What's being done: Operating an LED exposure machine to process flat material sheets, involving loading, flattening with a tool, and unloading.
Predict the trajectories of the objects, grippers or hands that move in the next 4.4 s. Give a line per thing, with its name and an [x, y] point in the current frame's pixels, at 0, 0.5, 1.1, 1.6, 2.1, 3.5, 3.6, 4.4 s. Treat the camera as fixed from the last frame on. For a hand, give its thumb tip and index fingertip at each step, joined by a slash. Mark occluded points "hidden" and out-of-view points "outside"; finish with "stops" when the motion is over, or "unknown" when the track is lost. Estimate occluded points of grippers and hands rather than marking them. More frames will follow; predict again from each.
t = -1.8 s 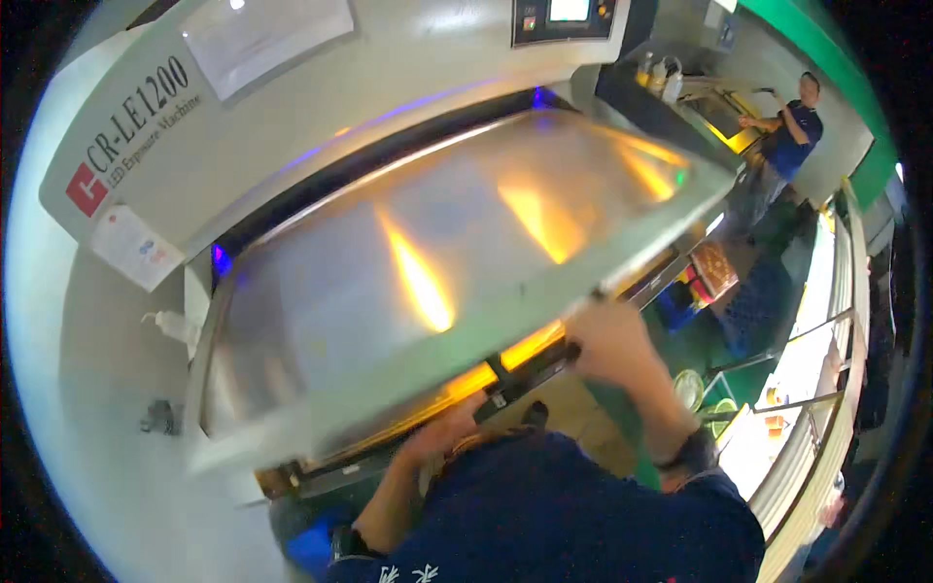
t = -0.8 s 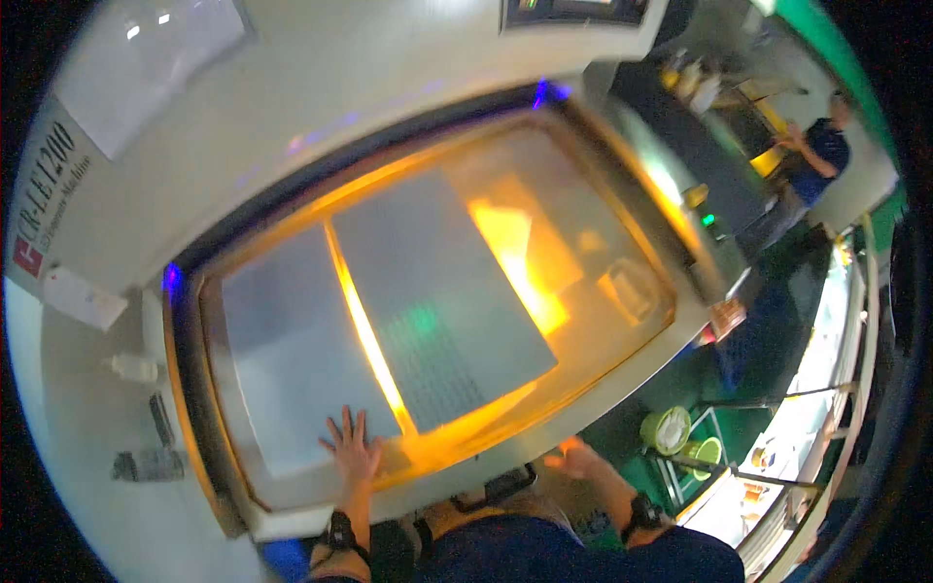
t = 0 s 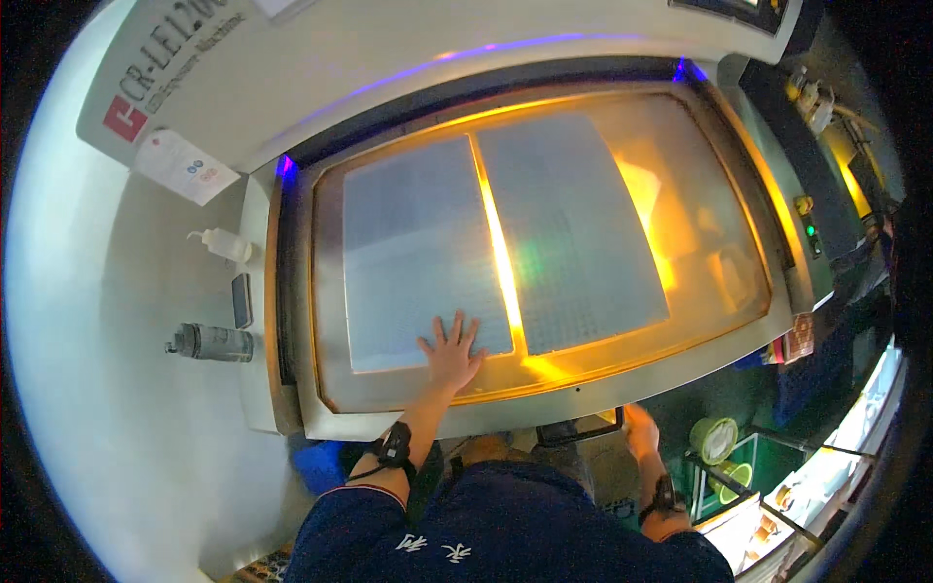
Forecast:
yellow squeegee with blue edge: hidden [722, 436] [450, 405] [408, 220] [400, 194] [452, 148] [447, 149] [561, 391]
left hand: [485, 351]/[473, 320] [401, 344]/[376, 326] [402, 429]/[408, 395] [358, 241]/[372, 221] [353, 221]/[363, 194] [392, 171]/[403, 149] [391, 173]/[401, 149] [486, 428]/[509, 387]
right hand: [628, 419]/[626, 411] [684, 505]/[689, 499] [519, 408]/[502, 385] [473, 217]/[450, 198] [454, 185]/[434, 170] [495, 152]/[476, 136] [494, 151]/[473, 136] [625, 390]/[606, 363]

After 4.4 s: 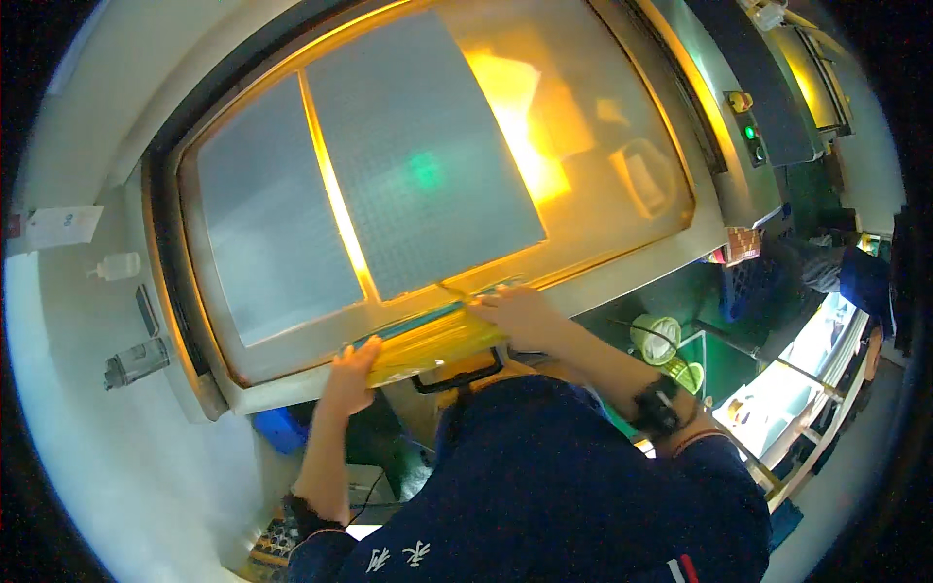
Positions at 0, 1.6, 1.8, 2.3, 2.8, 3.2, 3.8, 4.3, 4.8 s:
metal exposure tray with translucent lid and black handle: [423, 175] [423, 175] [423, 175] [423, 175] [423, 175] [423, 175] [406, 102] [350, 33] hidden
yellow squeegee with blue edge: [430, 337] [506, 280] [518, 269] [483, 304] [370, 58] [379, 72] [427, 214] [459, 271] [461, 281]
left hand: [368, 383]/[379, 338] [437, 337]/[448, 296] [446, 323]/[458, 282] [414, 340]/[429, 297] [319, 90]/[328, 63] [330, 102]/[332, 73] [373, 272]/[380, 223] [406, 307]/[422, 279] [438, 289]/[427, 270]
right hand: [503, 329]/[474, 303] [716, 177]/[745, 153] [733, 170]/[761, 157] [560, 291]/[528, 268] [441, 41]/[399, 29] [446, 58]/[407, 42] [508, 213]/[466, 185] [529, 262]/[501, 249] [538, 272]/[536, 274]

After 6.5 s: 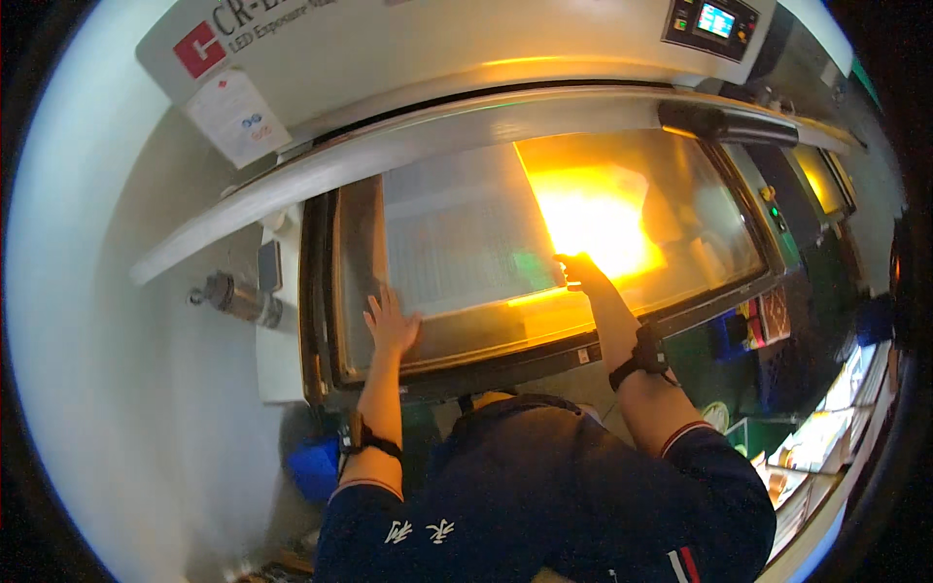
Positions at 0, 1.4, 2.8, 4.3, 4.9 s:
gray sheet with striped pattern: [464, 229] outside outside hidden hidden
dark glossy sheet: hidden outside outside [443, 258] [444, 278]
light speckled sheet: hidden [785, 570] [802, 538] [638, 238] [596, 246]
left hand: [395, 317]/[363, 298] [496, 320]/[497, 286] [784, 483]/[783, 486] [380, 314]/[365, 300] [432, 287]/[406, 262]
right hand: [529, 256]/[538, 262] [496, 581]/[495, 571] outside [713, 316]/[708, 317] [613, 271]/[621, 243]

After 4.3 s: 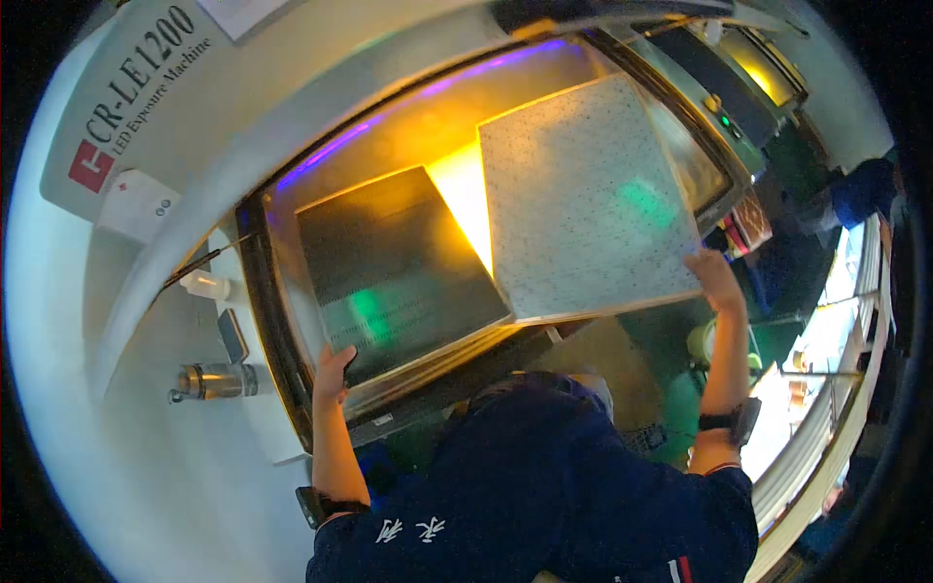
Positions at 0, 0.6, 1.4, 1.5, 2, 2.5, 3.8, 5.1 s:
metal exposure tray with translucent lid and black handle: [335, 87] [335, 87] [482, 191] [479, 215] [471, 210] stops
yellow squeegee with blue edge: hidden hidden hidden hidden hidden hidden [563, 318] [379, 297]
dark glossy sheet: [397, 270] [405, 288] [367, 235] [362, 228] stops
light speckled sheet: [583, 201] [548, 216] [515, 168] stops
left hand: [351, 344]/[336, 333] [395, 299]/[364, 282] [527, 377]/[546, 344] [575, 399]/[597, 361] [488, 289]/[457, 261] unknown
right hand: [687, 258]/[683, 259] [573, 232]/[574, 200] [651, 296]/[657, 283] [628, 331]/[633, 322] [605, 350]/[612, 335] [605, 317]/[600, 305] [658, 283]/[633, 276] [444, 276]/[419, 258]

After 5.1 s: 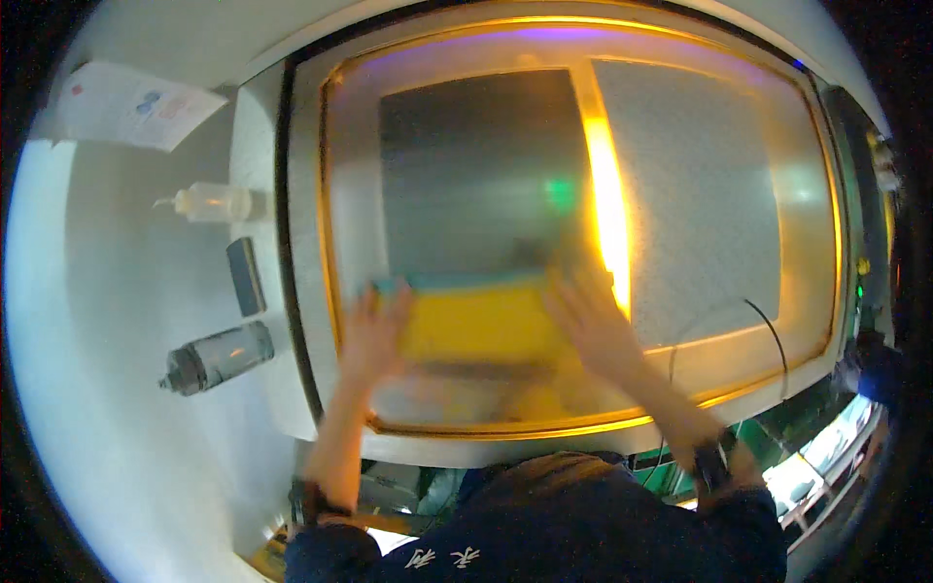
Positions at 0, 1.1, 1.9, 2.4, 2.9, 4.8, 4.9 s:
yellow squeegee with blue edge: [474, 318] [663, 438] [641, 50] [707, 175] [769, 230] [605, 467] [600, 468]
left hand: [392, 336]/[403, 288] [512, 437]/[537, 390] [566, 48]/[582, 23] [601, 193]/[614, 140] [688, 236]/[705, 196] [571, 495]/[547, 487] [570, 491]/[547, 482]
right hand: [571, 331]/[550, 294] [675, 393]/[661, 373] [711, 73]/[687, 41] [735, 190]/[722, 152] [788, 239]/[777, 212] [779, 270]/[792, 240] [767, 271]/[782, 238]

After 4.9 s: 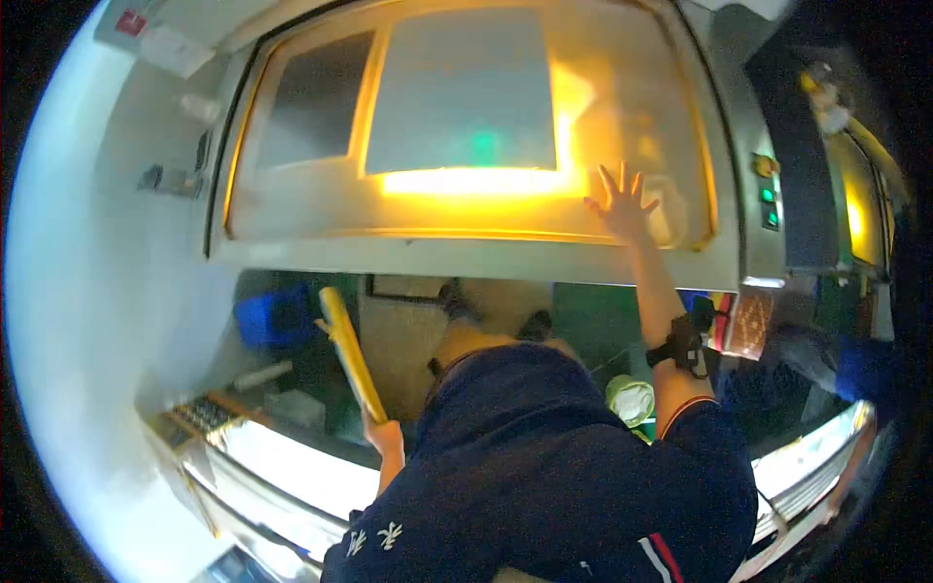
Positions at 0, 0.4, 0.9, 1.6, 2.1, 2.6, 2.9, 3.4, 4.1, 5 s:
metal exposure tray with translucent lid and black handle: hidden hidden hidden hidden hidden [423, 116] [435, 128] [374, 203] [353, 153] [353, 91]
metal exposure tray with translucent lid and black handle: [469, 117] [469, 117] [450, 133] [456, 127] [430, 66] [378, 48] hidden hidden hidden hidden
yellow squeegee with blue edge: [353, 357] [383, 296] [473, 236] [464, 287] [464, 287] [464, 287] [464, 287] hidden hidden hidden
gray sheet with fine grid pattern: hidden hidden hidden hidden hidden [427, 107] [427, 107] hidden hidden [479, 261]
pale gray sheet: hidden hidden hidden hidden hidden [318, 134] [318, 134] hidden hidden [327, 224]
left hand: [386, 424]/[362, 404] [381, 326]/[388, 302] [439, 303]/[442, 291] [444, 340]/[448, 325] [419, 378]/[418, 365] [361, 356]/[362, 341] [327, 346]/[331, 327] [306, 329]/[303, 294] [124, 314]/[140, 249] [319, 262]/[286, 242]
right hand: [590, 203]/[614, 169] [568, 213]/[609, 175] [576, 247]/[591, 220] [540, 206]/[551, 180] [510, 101]/[520, 78] [447, 232]/[448, 203] [443, 287]/[460, 275] [386, 374]/[409, 359] [545, 228]/[564, 222] [561, 341]/[563, 346]

